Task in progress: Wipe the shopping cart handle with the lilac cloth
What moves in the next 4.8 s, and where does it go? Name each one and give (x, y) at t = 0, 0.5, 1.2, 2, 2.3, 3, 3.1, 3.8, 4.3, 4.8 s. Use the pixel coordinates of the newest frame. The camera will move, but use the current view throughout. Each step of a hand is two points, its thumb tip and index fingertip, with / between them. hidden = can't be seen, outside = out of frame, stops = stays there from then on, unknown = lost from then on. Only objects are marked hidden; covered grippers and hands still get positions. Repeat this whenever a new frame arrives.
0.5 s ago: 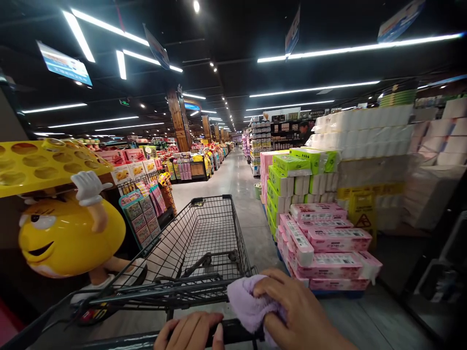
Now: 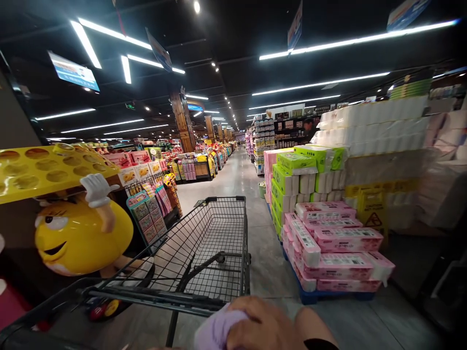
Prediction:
dark metal shopping cart: hidden hidden (189, 271) (182, 282) (185, 274) (189, 270) (184, 272) (193, 266) (205, 249) (216, 244)
lilac cloth: (219, 329) (217, 346) (224, 325) outside outside outside outside (251, 348) (241, 297) (232, 304)
right hand: outside/(230, 342) outside outside outside outside outside outside outside (253, 323)/(249, 308) (245, 329)/(243, 313)

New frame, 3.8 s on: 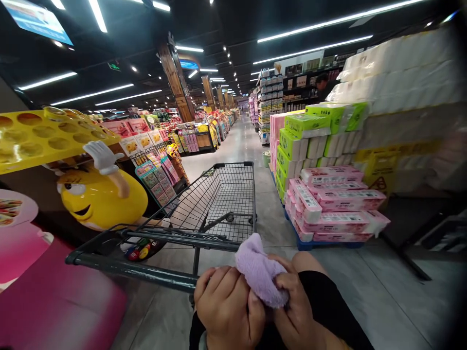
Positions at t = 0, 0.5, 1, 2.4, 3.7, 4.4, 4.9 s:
dark metal shopping cart: (204, 212) (214, 199) (224, 196) (227, 205) (220, 212) stops
lilac cloth: (260, 270) (250, 238) (242, 243) (235, 240) (227, 239) (233, 239) (238, 237)
left hand: (249, 288)/(255, 286) (232, 264)/(237, 270) (223, 266)/(228, 267) (216, 264)/(209, 240) (215, 260)/(217, 248) (224, 253)/(220, 232) (229, 241)/(226, 240)
right hand: (273, 289)/(273, 283) (260, 256)/(258, 245) (254, 259)/(252, 248) (239, 256)/(236, 245) (235, 255)/(231, 248) (236, 250)/(233, 231) (246, 241)/(241, 225)

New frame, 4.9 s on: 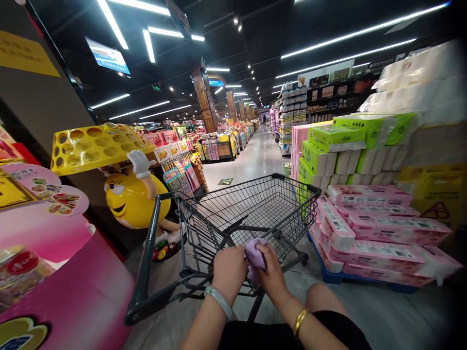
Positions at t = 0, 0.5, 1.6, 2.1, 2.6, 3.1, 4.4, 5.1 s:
lilac cloth: (255, 256) (271, 242) (265, 244) (275, 239) (268, 244) (270, 249) (281, 249) (291, 248)
left hand: (245, 259)/(241, 257) (241, 251)/(235, 258) (250, 246)/(244, 252) (259, 245)/(255, 239) (255, 247)/(251, 247) (252, 252)/(245, 251) (270, 245)/(264, 247) (277, 242)/(277, 241)
right hand: (263, 262)/(259, 243) (270, 247)/(271, 232) (271, 250)/(267, 234) (274, 249)/(272, 234) (273, 249)/(272, 235) (278, 251)/(272, 238) (285, 255)/(283, 243) (295, 251)/(292, 239)

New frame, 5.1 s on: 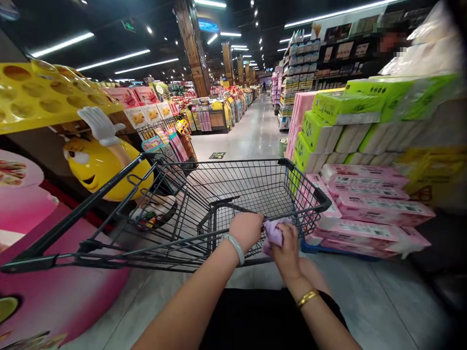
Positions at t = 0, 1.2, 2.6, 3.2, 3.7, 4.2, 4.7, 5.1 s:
dark metal shopping cart: (215, 204) (219, 197) (229, 196) (214, 207) (207, 209) (206, 211) (208, 217) (210, 217)
lilac cloth: (274, 232) (303, 214) (282, 225) (253, 241) (226, 236) (195, 246) (210, 253) (221, 244)
left hand: (258, 226)/(259, 224) (290, 216)/(287, 217) (258, 222)/(252, 214) (234, 230)/(226, 232) (210, 235)/(209, 238) (187, 247)/(187, 250) (195, 248)/(198, 248) (204, 245)/(206, 241)
right hand: (277, 236)/(276, 224) (303, 223)/(305, 212) (283, 230)/(289, 218) (251, 246)/(250, 232) (234, 247)/(230, 232) (205, 255)/(195, 242) (214, 256)/(208, 244) (224, 253)/(221, 237)

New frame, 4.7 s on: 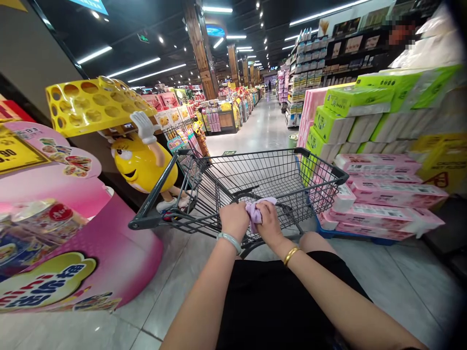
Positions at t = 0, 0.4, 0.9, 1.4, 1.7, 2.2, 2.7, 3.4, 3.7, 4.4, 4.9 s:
dark metal shopping cart: (250, 188) (252, 187) (257, 189) (259, 188) (263, 189) (267, 189) (270, 196) (275, 189) (272, 187) (277, 192) (272, 194)
lilac cloth: (255, 212) (262, 206) (274, 209) (259, 225) (271, 215) (294, 219) (308, 220) (284, 233) (286, 231) (271, 227) (233, 231)
left hand: (243, 209)/(242, 211) (250, 206)/(249, 206) (265, 212)/(263, 206) (241, 223)/(242, 223) (248, 222)/(247, 227) (284, 235)/(281, 215) (302, 293)/(321, 268) (249, 253)/(254, 233) (264, 250)/(269, 238) (279, 257)/(267, 229) (234, 243)/(235, 232)
right hand: (257, 215)/(253, 205) (264, 213)/(262, 201) (274, 216)/(273, 205) (268, 226)/(262, 214) (274, 219)/(273, 206) (296, 218)/(293, 209) (306, 229)/(302, 213) (291, 241)/(280, 222) (290, 245)/(280, 228) (285, 237)/(267, 220) (246, 224)/(225, 217)

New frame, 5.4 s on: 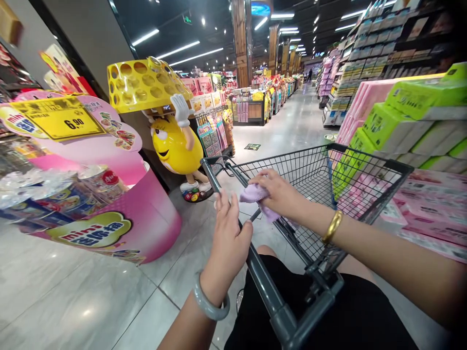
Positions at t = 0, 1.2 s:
dark metal shopping cart: (310, 199) (286, 193)
lilac cloth: (255, 194) (215, 211)
left hand: (247, 220)/(236, 192) (250, 230)/(249, 244)
right hand: (264, 200)/(246, 188) (221, 199)/(212, 204)

